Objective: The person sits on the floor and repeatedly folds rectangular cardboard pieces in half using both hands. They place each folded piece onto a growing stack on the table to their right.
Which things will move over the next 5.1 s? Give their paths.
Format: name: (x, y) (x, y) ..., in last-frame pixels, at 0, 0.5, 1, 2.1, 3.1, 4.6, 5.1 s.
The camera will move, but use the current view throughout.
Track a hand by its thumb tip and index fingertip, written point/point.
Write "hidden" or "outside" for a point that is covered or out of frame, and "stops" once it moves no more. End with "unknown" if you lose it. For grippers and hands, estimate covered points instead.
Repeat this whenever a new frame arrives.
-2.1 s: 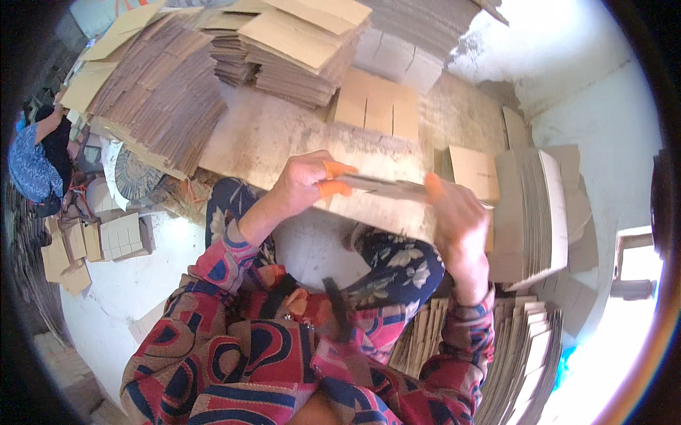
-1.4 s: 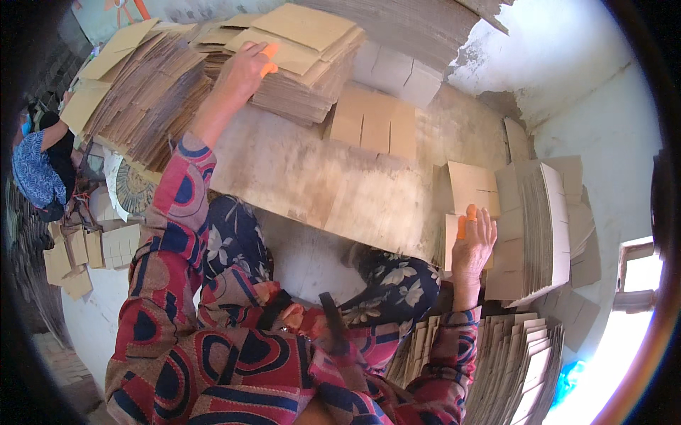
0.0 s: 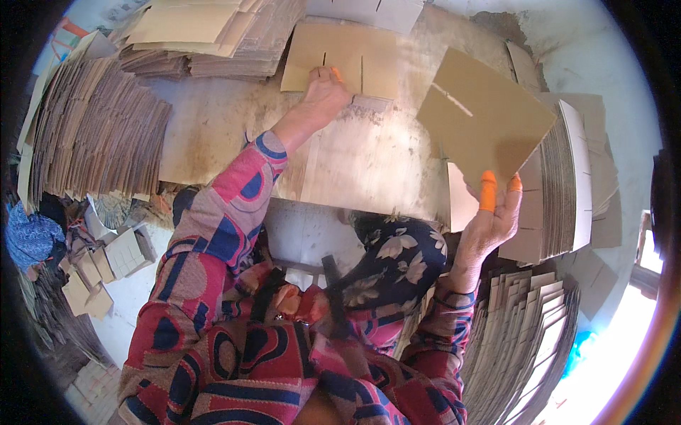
two-slot cardboard sheet: (343, 60) (347, 64) (334, 101) (366, 163) (347, 177) (331, 173) (327, 173)
single-slot cardboard sheet: (485, 122) (464, 139) (527, 168) (470, 151) (407, 138) (380, 156) (382, 188)
single-slot cardboard sheet: hidden hidden hidden hidden (492, 153) (504, 116) (419, 125)
left hand: (327, 94)/(328, 83) (336, 87)/(335, 86) (358, 109)/(362, 105) (339, 153)/(346, 150) (349, 149)/(344, 147) (301, 177)/(283, 136) (304, 166)/(304, 153)
right hand: (487, 178)/(508, 166) (476, 190)/(496, 177) (520, 247)/(555, 236) (528, 218)/(552, 175) (438, 173)/(447, 129) (508, 136)/(519, 128) (499, 159)/(545, 78)

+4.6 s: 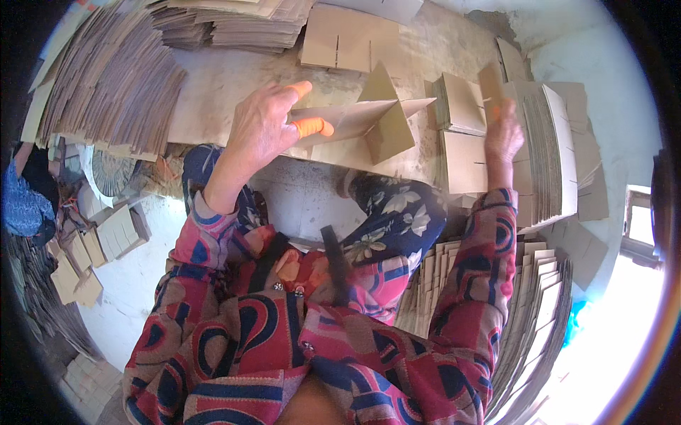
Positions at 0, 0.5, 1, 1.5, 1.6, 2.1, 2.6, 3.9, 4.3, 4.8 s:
two-slot cardboard sheet: (351, 117) (345, 122) (340, 123) (339, 124) (338, 124) (329, 125) (347, 120) (355, 89) outside outside
single-slot cardboard sheet: (387, 114) (385, 149) (383, 155) (386, 151) (386, 151) (385, 146) (386, 105) (476, 64) outside outside
single-slot cardboard sheet: (492, 93) (428, 70) (406, 75) (383, 73) (379, 76) (356, 92) (357, 121) (407, 75) outside outside
left hand: (320, 125)/(306, 89) (320, 120)/(320, 109) (320, 116)/(322, 112) (321, 112)/(325, 110) (322, 111)/(326, 109) (325, 111)/(326, 108) (332, 124)/(328, 105) (290, 101)/(304, 80) outside (216, 17)/outside
right hand: (495, 110)/(505, 103) (488, 85)/(514, 35) (453, 85)/(470, 30) (425, 75)/(425, 22) (418, 76)/(415, 22) (385, 104)/(378, 53) (371, 108)/(416, 73) (440, 179)/(480, 174) (405, 192)/(417, 175) (409, 187)/(419, 174)

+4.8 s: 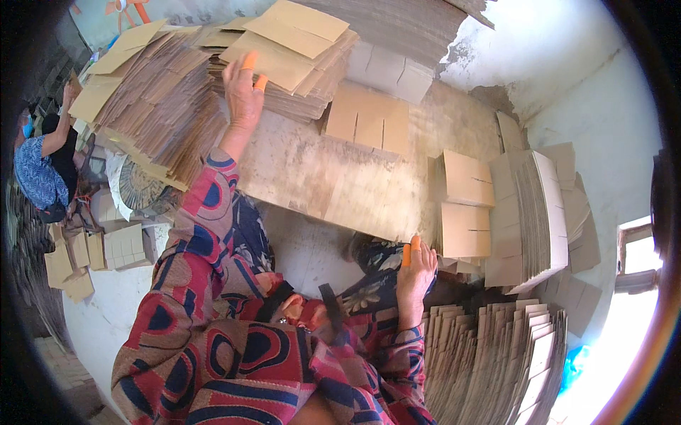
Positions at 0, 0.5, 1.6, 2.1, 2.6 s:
two-slot cardboard sheet: (279, 51) (287, 38) (279, 56) stops
single-slot cardboard sheet: (303, 24) (308, 20) (300, 38) stops
left hand: (262, 78)/(257, 53) (271, 61)/(260, 41) (265, 78)/(256, 52) (308, 145)/(310, 118) (354, 166)/(357, 145)
right hand: (407, 249)/(417, 238) (406, 247)/(414, 238) (552, 347)/outside (534, 345)/(497, 328) (436, 189)/(472, 186)

